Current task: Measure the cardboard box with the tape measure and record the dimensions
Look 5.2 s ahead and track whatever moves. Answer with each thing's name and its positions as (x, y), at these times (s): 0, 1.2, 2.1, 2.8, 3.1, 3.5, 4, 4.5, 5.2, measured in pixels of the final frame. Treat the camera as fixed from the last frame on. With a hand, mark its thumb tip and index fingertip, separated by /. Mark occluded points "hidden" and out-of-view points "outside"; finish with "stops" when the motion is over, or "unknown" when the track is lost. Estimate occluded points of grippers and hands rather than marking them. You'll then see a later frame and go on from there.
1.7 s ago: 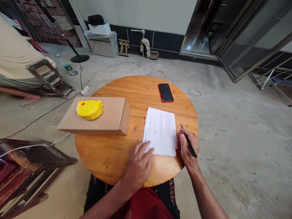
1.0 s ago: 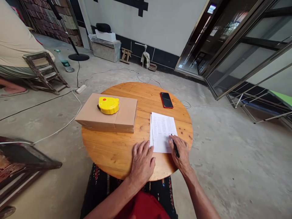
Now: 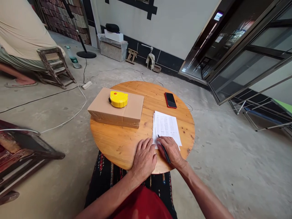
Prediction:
black pen: (164, 150) (167, 147) (176, 145) (188, 147) (193, 146) (198, 141) (194, 145) (187, 148) (185, 148)
left hand: (155, 153)/(156, 147) (158, 137)/(156, 142) (158, 152)/(162, 150) (155, 153)/(160, 151) (156, 153)/(160, 150) (157, 143)/(156, 144) (164, 140)/(159, 145) (162, 155)/(167, 149) (154, 152)/(160, 153)
right hand: (160, 144)/(156, 141) (163, 140)/(159, 136) (170, 138)/(168, 134) (183, 142)/(182, 142) (183, 139)/(184, 138) (186, 135)/(188, 133) (184, 138)/(186, 135) (180, 141)/(181, 137) (180, 142)/(180, 137)

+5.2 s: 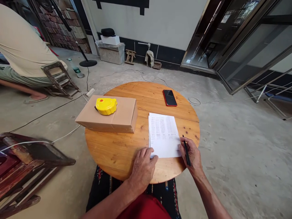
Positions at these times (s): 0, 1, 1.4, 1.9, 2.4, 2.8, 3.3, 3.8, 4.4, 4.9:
black pen: (187, 152) (184, 153) (185, 153) (184, 155) (191, 153) (166, 134) (158, 133) stops
yellow tape measure: (106, 106) (106, 106) (106, 106) (106, 106) (106, 106) (106, 106) (106, 106) (106, 106) (123, 104) (149, 104)
left hand: (150, 159)/(157, 160) (152, 160)/(158, 160) (151, 160)/(157, 161) (151, 161)/(157, 160) (150, 159)/(158, 155) (151, 157)/(157, 154) (152, 157)/(157, 152) (156, 161)/(155, 158) (153, 157)/(156, 155) (74, 128)/(63, 116)
right hand: (180, 145)/(180, 140) (180, 146)/(180, 140) (182, 147)/(181, 141) (181, 147)/(181, 142) (188, 145)/(186, 139) (170, 132)/(162, 127) (171, 134)/(163, 128) (128, 117)/(126, 109) (116, 115)/(122, 97) (149, 102)/(145, 102)

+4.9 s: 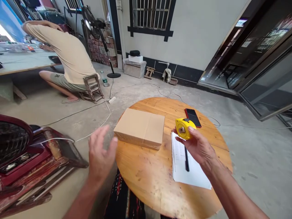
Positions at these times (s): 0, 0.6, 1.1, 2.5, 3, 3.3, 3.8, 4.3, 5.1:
yellow tape measure: (185, 128) (183, 166) (185, 178) hidden (219, 158) (188, 133) (191, 128) (195, 131) (198, 135)
brown cardboard box: (141, 128) (149, 137) (145, 138) (147, 140) (147, 140) (146, 141) (146, 138) (147, 137) (147, 135)
left hand: (117, 140)/(110, 127) (127, 151)/(124, 139) (125, 149)/(117, 138) (129, 198)/(126, 200) (133, 171)/(138, 161) (136, 148)/(140, 139) (138, 147)/(141, 140) (139, 147)/(142, 141) (141, 145)/(142, 139)
right hand: (187, 126)/(179, 124) (186, 177)/(178, 152) (192, 198)/(177, 164) unknown

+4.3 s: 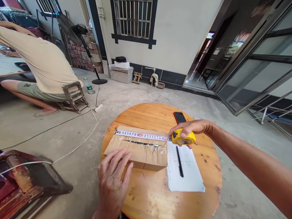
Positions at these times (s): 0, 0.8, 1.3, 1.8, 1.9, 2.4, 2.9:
yellow tape measure: (183, 137) (186, 140) (177, 174) outside outside outside (179, 151)
brown cardboard box: (138, 149) (138, 147) (140, 144) (140, 145) (140, 145) (140, 145) (138, 140)
left hand: (130, 162)/(132, 155) (131, 159)/(132, 153) (132, 156)/(135, 149) (127, 157)/(130, 152) (126, 157)/(129, 152) (124, 159)/(127, 152) (121, 157)/(116, 148)
right hand: (181, 137)/(169, 140) (187, 142)/(171, 140) unknown

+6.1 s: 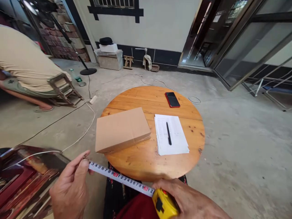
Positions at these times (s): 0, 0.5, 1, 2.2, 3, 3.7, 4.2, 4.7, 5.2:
black pen: (169, 134) (169, 134) (169, 134) (193, 129) (211, 154) (192, 147) (193, 149) stops
yellow tape measure: (164, 204) (154, 194) (122, 121) (120, 120) stops
right hand: outside/(151, 189) outside/(144, 176) (126, 130)/(114, 119) (191, 130)/(188, 126) (207, 149)/(203, 147) (187, 143)/(184, 142) (186, 144)/(184, 147) (186, 144)/(185, 150) (188, 145)/(185, 152)

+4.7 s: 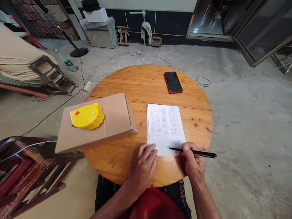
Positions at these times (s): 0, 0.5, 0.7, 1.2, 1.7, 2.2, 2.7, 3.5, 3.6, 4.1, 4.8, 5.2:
black pen: (193, 152) (194, 153) (193, 152) (194, 152) (187, 148) (179, 142) (182, 152) (183, 154) (182, 153) (169, 139) (167, 143) (166, 143)
left hand: (154, 155)/(159, 152) (154, 154)/(159, 152) (154, 154)/(159, 152) (154, 155)/(159, 148) (154, 155)/(159, 148) (154, 155)/(159, 148) (154, 155)/(159, 148) (154, 155)/(159, 149) (154, 155)/(159, 149) (152, 154)/(158, 146) (150, 153)/(154, 144) (150, 153)/(154, 145)
right hand: (184, 145)/(182, 151) (186, 146)/(183, 153) (186, 146)/(182, 153) (187, 145)/(182, 149) (174, 140)/(172, 140) (168, 137)/(166, 142) (170, 147)/(169, 154) (171, 149)/(169, 154) (170, 148)/(169, 153) (159, 136)/(158, 140) (156, 138)/(154, 141) (156, 138)/(153, 141)

